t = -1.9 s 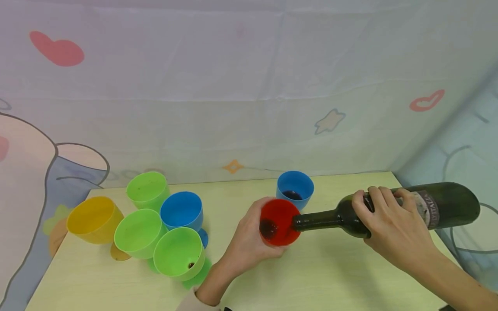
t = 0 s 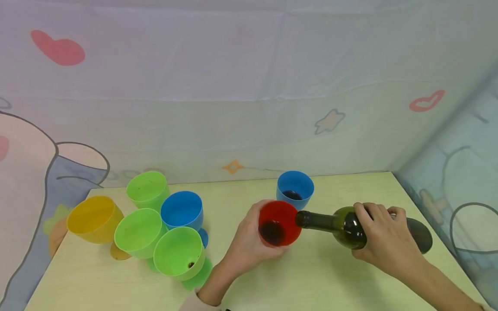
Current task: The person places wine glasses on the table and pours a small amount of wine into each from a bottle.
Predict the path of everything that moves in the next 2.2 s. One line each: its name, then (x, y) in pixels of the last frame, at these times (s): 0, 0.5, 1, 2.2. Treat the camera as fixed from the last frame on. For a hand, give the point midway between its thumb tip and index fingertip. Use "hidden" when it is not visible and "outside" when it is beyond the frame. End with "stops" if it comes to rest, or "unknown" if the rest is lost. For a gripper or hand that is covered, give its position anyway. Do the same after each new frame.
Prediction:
dark green wine bottle: (367, 229) (361, 220) (372, 224) (380, 225)
red plastic goblet: (279, 225) (269, 221) (265, 212) (259, 198)
left hand: (278, 219) (268, 210) (264, 201) (257, 184)
right hand: (347, 224) (352, 218) (362, 212) (372, 212)

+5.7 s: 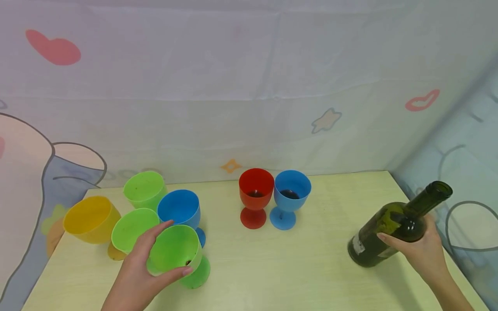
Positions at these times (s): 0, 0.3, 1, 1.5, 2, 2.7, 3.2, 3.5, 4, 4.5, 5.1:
dark green wine bottle: (391, 229) (391, 229) (392, 229) (392, 229) (392, 228) (391, 229) (391, 229) (388, 228) (381, 227) (362, 229) (349, 229)
green plastic goblet: (181, 256) (181, 256) (180, 255) (187, 257) (187, 257) (193, 257) (219, 243) (234, 237) (248, 232) (253, 229) (256, 229)
left hand: (185, 236) (182, 242) (181, 243) (190, 243) (186, 244) (192, 241) (220, 230) (234, 224) (250, 221) (253, 220) (255, 221)
right hand: (384, 216) (384, 216) (384, 216) (384, 216) (384, 216) (384, 217) (384, 217) (382, 218) (373, 217) (350, 221) (340, 224)

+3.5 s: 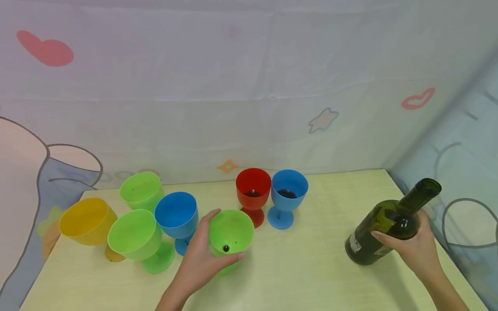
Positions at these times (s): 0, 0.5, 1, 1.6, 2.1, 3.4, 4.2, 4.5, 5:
dark green wine bottle: (385, 226) (378, 226) (359, 227) (346, 227) (339, 227) (351, 222) (356, 217) (358, 217) (360, 215)
green plastic goblet: (231, 238) (246, 232) (251, 229) (253, 229) (258, 230) (264, 231) stops
left hand: (231, 224) (247, 221) (250, 220) (253, 221) (257, 222) (264, 224) stops
right hand: (379, 216) (370, 216) (347, 220) (337, 223) (329, 224) (331, 218) (332, 215) stops

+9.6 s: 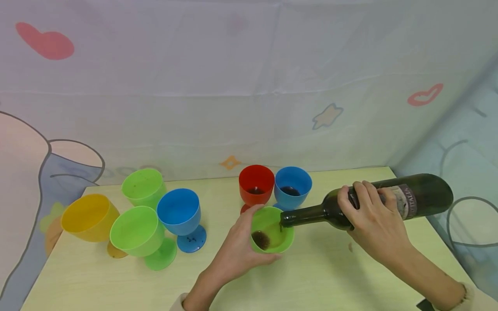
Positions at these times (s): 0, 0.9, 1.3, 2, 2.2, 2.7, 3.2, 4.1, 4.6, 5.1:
dark green wine bottle: (369, 204) (370, 204) (369, 204) (364, 213) (360, 216) (356, 224) (360, 215) (380, 218) (385, 219) (388, 221)
green plastic goblet: (272, 232) (273, 231) (273, 231) (272, 231) (273, 231) (273, 231) (259, 232) (241, 223) (233, 217) (230, 215)
left hand: (270, 224) (271, 224) (271, 224) (271, 223) (272, 224) (271, 224) (258, 222) (239, 212) (231, 206) (227, 203)
right hand: (337, 203) (338, 203) (337, 202) (337, 210) (337, 214) (337, 219) (347, 208) (375, 204) (379, 207) (382, 210)

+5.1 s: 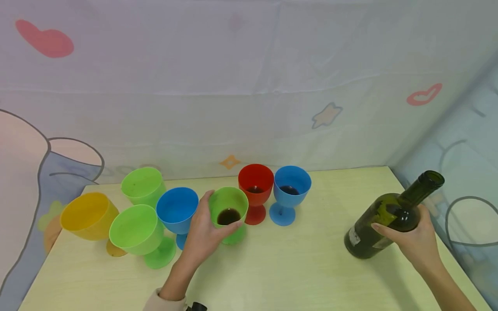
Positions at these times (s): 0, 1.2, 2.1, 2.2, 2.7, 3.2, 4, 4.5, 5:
green plastic goblet: (230, 213) (222, 198) (221, 194) stops
left hand: (226, 202) (219, 186) (220, 178) (222, 177) (219, 181) (193, 185) (180, 190) stops

